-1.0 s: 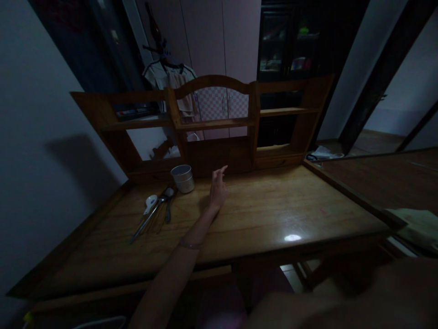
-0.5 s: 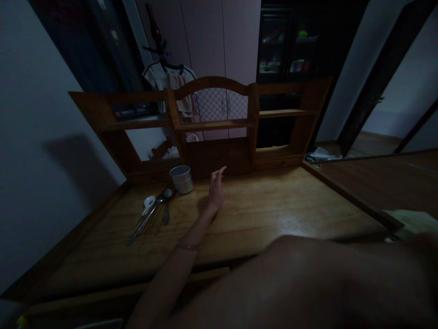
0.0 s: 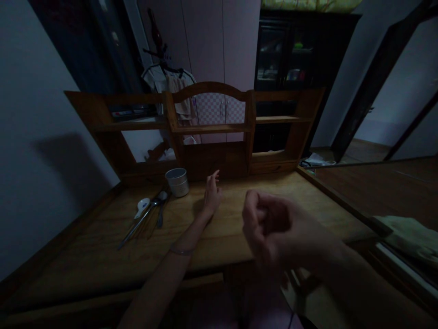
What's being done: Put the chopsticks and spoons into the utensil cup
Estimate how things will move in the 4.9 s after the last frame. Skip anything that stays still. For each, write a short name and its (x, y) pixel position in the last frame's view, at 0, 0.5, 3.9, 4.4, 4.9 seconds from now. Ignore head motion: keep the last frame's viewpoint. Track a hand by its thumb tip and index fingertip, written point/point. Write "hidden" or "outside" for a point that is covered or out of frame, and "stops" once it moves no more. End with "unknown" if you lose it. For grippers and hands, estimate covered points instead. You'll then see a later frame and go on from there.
right hand: (267, 243)/(254, 227) (254, 171)/(258, 183) (254, 181)/(253, 194) stops

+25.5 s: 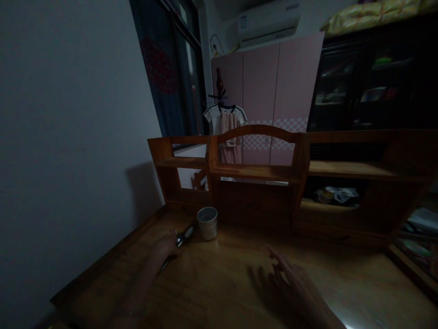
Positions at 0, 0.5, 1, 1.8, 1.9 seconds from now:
bunch of chopsticks and spoons: (174, 246) hidden hidden (228, 242) (229, 242)

